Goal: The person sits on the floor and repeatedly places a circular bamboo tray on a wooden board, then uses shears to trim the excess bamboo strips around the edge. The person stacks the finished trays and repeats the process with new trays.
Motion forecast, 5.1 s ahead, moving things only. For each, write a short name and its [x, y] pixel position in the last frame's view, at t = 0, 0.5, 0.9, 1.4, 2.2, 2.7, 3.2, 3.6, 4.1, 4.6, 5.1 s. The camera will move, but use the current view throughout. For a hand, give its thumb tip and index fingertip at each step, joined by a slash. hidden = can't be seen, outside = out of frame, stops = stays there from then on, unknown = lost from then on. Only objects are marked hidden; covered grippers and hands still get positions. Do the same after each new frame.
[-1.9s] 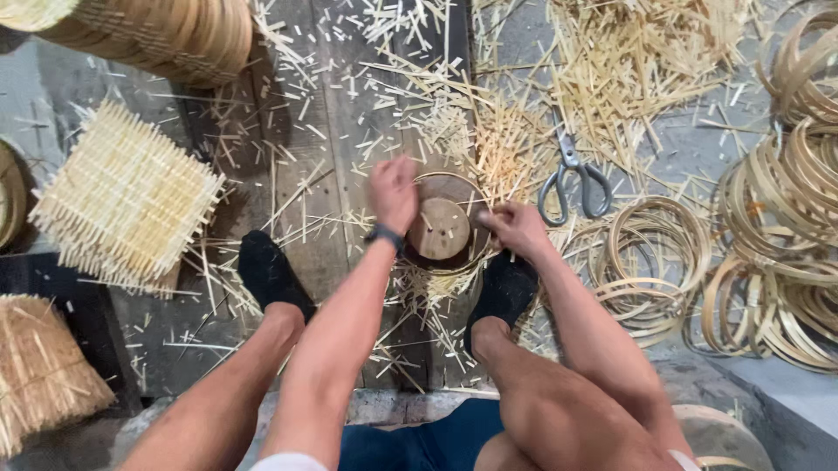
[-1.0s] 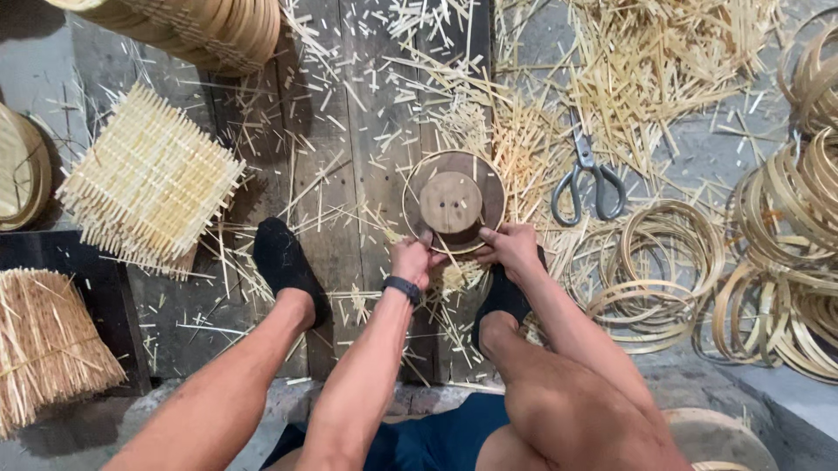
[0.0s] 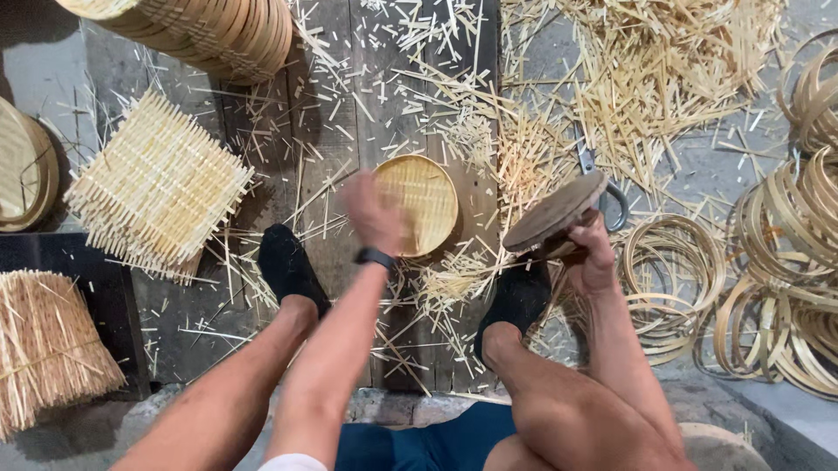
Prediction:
round wooden mold with knob base: [557, 217] [539, 218] [534, 210] [513, 215] [449, 200] [440, 197] hidden hidden hidden hidden hidden
round woven bamboo tray: [412, 205] [328, 81] outside outside outside stops
woven bamboo mat: [162, 181] [162, 181] [162, 181] [162, 181] [146, 176] [337, 185] [439, 202] stops
thin bamboo hoop: hidden hidden hidden hidden hidden hidden hidden hidden [717, 253] [485, 269] [485, 335]
left hand: [399, 189]/[380, 178] [364, 154]/[370, 146] outside [131, 1]/outside [221, 216]/[200, 205] [350, 242]/[355, 214] [396, 211]/[383, 199] [396, 214]/[392, 204] [356, 178]/[318, 159] [442, 192]/[460, 192] [417, 157]/[421, 231]
right hand: [574, 232]/[562, 202] [561, 234]/[552, 203] [554, 226]/[548, 194] [535, 230]/[525, 199] [497, 229]/[489, 222] [510, 192]/[490, 191] [489, 214]/[502, 210] [525, 215]/[545, 205] [680, 272]/[684, 271] [514, 251]/[528, 206] [435, 236]/[443, 227]

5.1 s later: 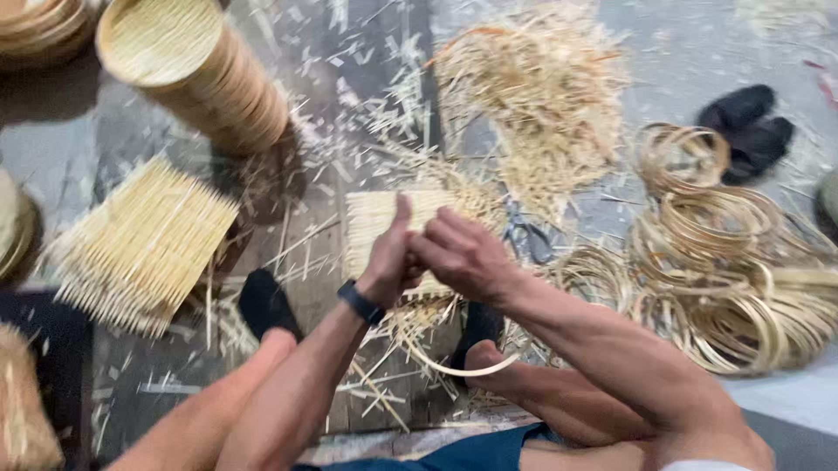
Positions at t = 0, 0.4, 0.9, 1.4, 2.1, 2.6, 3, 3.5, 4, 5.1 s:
woven bamboo mat: [395, 241] [395, 241] [395, 241] [395, 241] [395, 241] [395, 241] [395, 241] [405, 244] [401, 242] [408, 264]
thin bamboo hoop: [458, 321] [435, 278] [413, 241] [392, 244] [398, 257] [401, 257] [403, 259] [406, 257] [402, 254] hidden
left hand: [396, 196]/[401, 249] [394, 194]/[400, 227] [353, 185]/[349, 212] [329, 205]/[332, 214] [356, 259]/[349, 254] [357, 263]/[350, 259] [359, 264]/[353, 260] [397, 222]/[395, 214] [399, 219]/[396, 219] [371, 300]/[392, 286]
right hand: [413, 249]/[419, 241] [420, 214]/[434, 196] [478, 189]/[460, 209] [442, 222]/[439, 219] [439, 249]/[445, 242] [442, 251]/[448, 246] [442, 253]/[447, 251] [383, 309]/[386, 259] [405, 241]/[402, 218] [515, 265]/[518, 261]

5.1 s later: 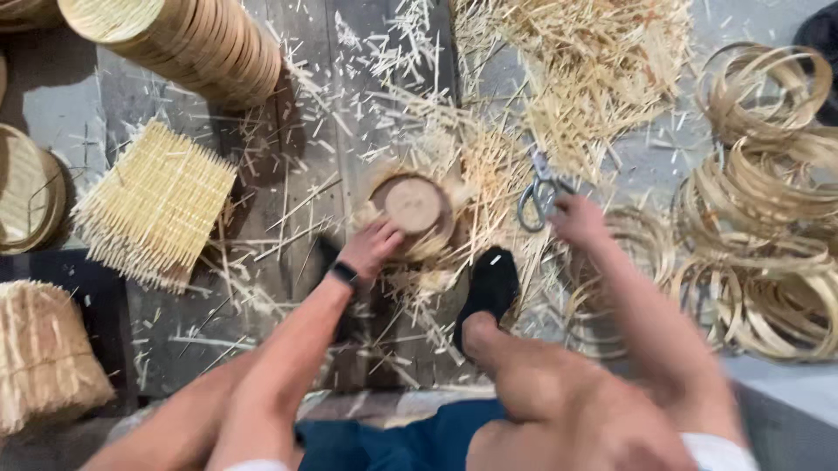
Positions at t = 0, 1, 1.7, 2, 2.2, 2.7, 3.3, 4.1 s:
round wooden mold with knob base: [412, 212] [418, 210] [426, 210] [425, 214] [428, 218] [427, 218] [414, 220] [411, 219]
metal shears: [543, 187] [470, 225] [497, 217] [496, 212] [477, 203] stops
woven bamboo mat: [412, 216] [412, 194] [420, 193] [421, 196] [424, 198] [423, 199] [411, 198] [408, 197]
left hand: [381, 250]/[401, 238] [432, 241]/[427, 194] [446, 237]/[423, 187] [435, 244]/[432, 192] [432, 251]/[441, 194] [445, 237]/[428, 190] [441, 236]/[408, 192] [433, 235]/[398, 187]
right hand: [546, 218]/[552, 213] [455, 239]/[466, 253] [499, 227]/[521, 223] [508, 213]/[519, 213] [495, 212]/[510, 204] [497, 203]/[510, 199] [489, 213]/[511, 196] [498, 208]/[512, 199]

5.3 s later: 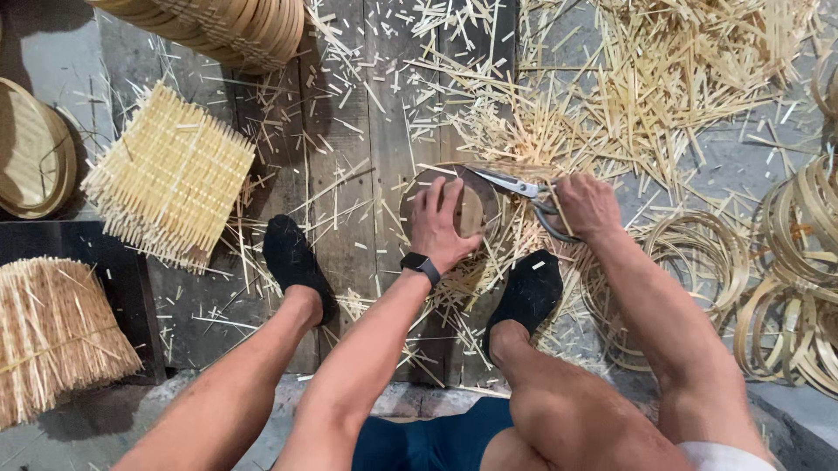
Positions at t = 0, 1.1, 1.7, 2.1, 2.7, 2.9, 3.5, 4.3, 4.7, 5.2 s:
round wooden mold with knob base: [450, 211] [479, 222] [473, 222] [475, 206] [500, 212] [500, 219] [574, 217] [555, 218] [552, 220] [488, 184]
metal shears: [530, 191] [641, 166] stops
woven bamboo mat: [450, 211] [487, 214] [477, 219] [481, 208] [501, 206] [508, 205] [436, 192] outside outside outside
thin bamboo hoop: hidden [480, 220] [471, 220] [475, 209] [488, 202] [494, 201] [432, 193] outside outside hidden
left hand: [475, 235]/[458, 179] [487, 186]/[475, 170] [432, 212]/[426, 210] [437, 239]/[436, 231] [461, 241]/[454, 218] [478, 206]/[474, 186] [440, 185]/[429, 188] outside outside [264, 166]/[210, 123]
right hand: [539, 205]/[568, 195] [519, 206]/[523, 211] [514, 229]/[519, 235] [514, 236]/[511, 238] [499, 229]/[515, 215] [485, 235]/[508, 218] [600, 236]/[571, 207] [579, 237]/[558, 210] [575, 237]/[556, 211] [505, 200]/[495, 191]

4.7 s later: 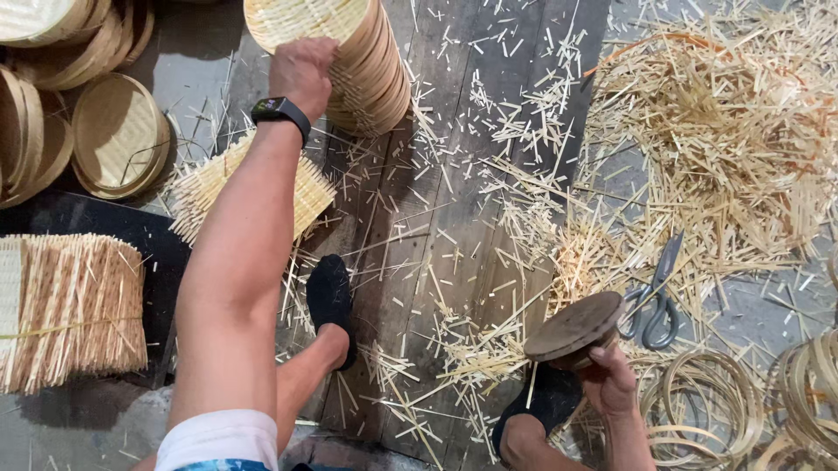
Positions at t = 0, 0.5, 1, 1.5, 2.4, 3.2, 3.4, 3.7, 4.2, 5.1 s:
round wooden mold with knob base: [575, 330] [520, 280] [505, 274] hidden hidden hidden hidden hidden hidden hidden
woven bamboo mat: [306, 13] [401, 9] stops
woven bamboo mat: [255, 190] [255, 190] [267, 177] [506, 284] [539, 282] stops
thin bamboo hoop: hidden hidden hidden hidden [730, 423] [588, 357] [582, 364] [563, 392] [554, 293] [564, 268]
left hand: [310, 59]/[331, 44] [327, 211]/[295, 164] [291, 208]/[285, 209] [481, 338]/[486, 328] [423, 257]/[408, 240] [592, 291]/[577, 303] [587, 304]/[572, 312] [568, 259]/[545, 325] [509, 219]/[534, 253] [505, 212]/[489, 237]
right hand: [595, 352]/[579, 323] [533, 300]/[524, 288] [545, 317]/[530, 334] [543, 297]/[547, 290] [686, 374]/[718, 381] [673, 365]/[700, 346] [614, 312]/[639, 312] [549, 330]/[573, 323] [664, 273]/[649, 251] [681, 283]/[632, 278]

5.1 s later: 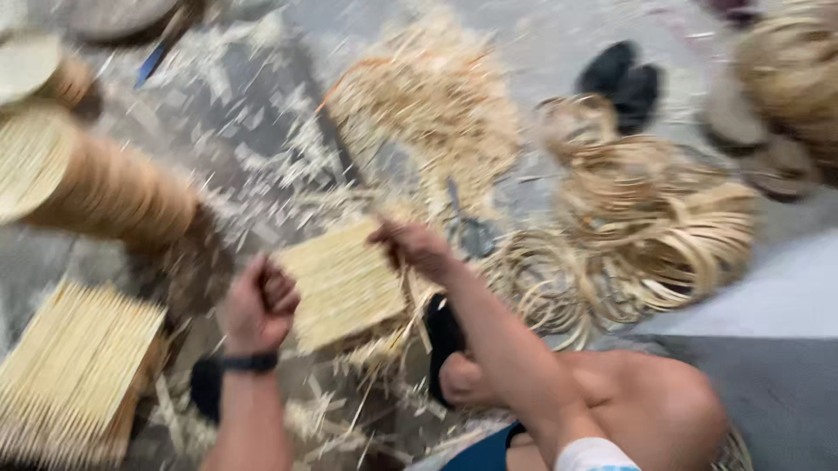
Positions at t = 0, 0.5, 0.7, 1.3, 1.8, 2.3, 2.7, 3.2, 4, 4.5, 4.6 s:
woven bamboo mat: [343, 284] [343, 284] [343, 284] [343, 284] [343, 284] [343, 284] [343, 284] [343, 284] [328, 276] [328, 281] [333, 280]
thin bamboo hoop: [343, 268] [338, 284] [341, 287] [370, 326] [353, 285] [358, 294] [352, 291] [359, 292] [356, 300] [360, 304] [365, 305]
left hand: [258, 256]/[260, 280] [271, 282]/[270, 284] [279, 289]/[279, 294] [320, 283]/[310, 300] [297, 299]/[293, 294] [306, 306]/[301, 301] [308, 311]/[301, 304] [312, 313]/[305, 309] [320, 263]/[319, 258] [323, 260]/[327, 259] [320, 256]/[326, 257]
right hand: [388, 224]/[371, 242] [374, 255]/[376, 253] [369, 250]/[371, 259] [353, 270]/[377, 269] [378, 266]/[388, 259] [390, 274]/[391, 268] [386, 265]/[386, 261] [389, 271]/[392, 264] [342, 352]/[319, 306] [336, 256]/[332, 254] [346, 255]/[351, 260]

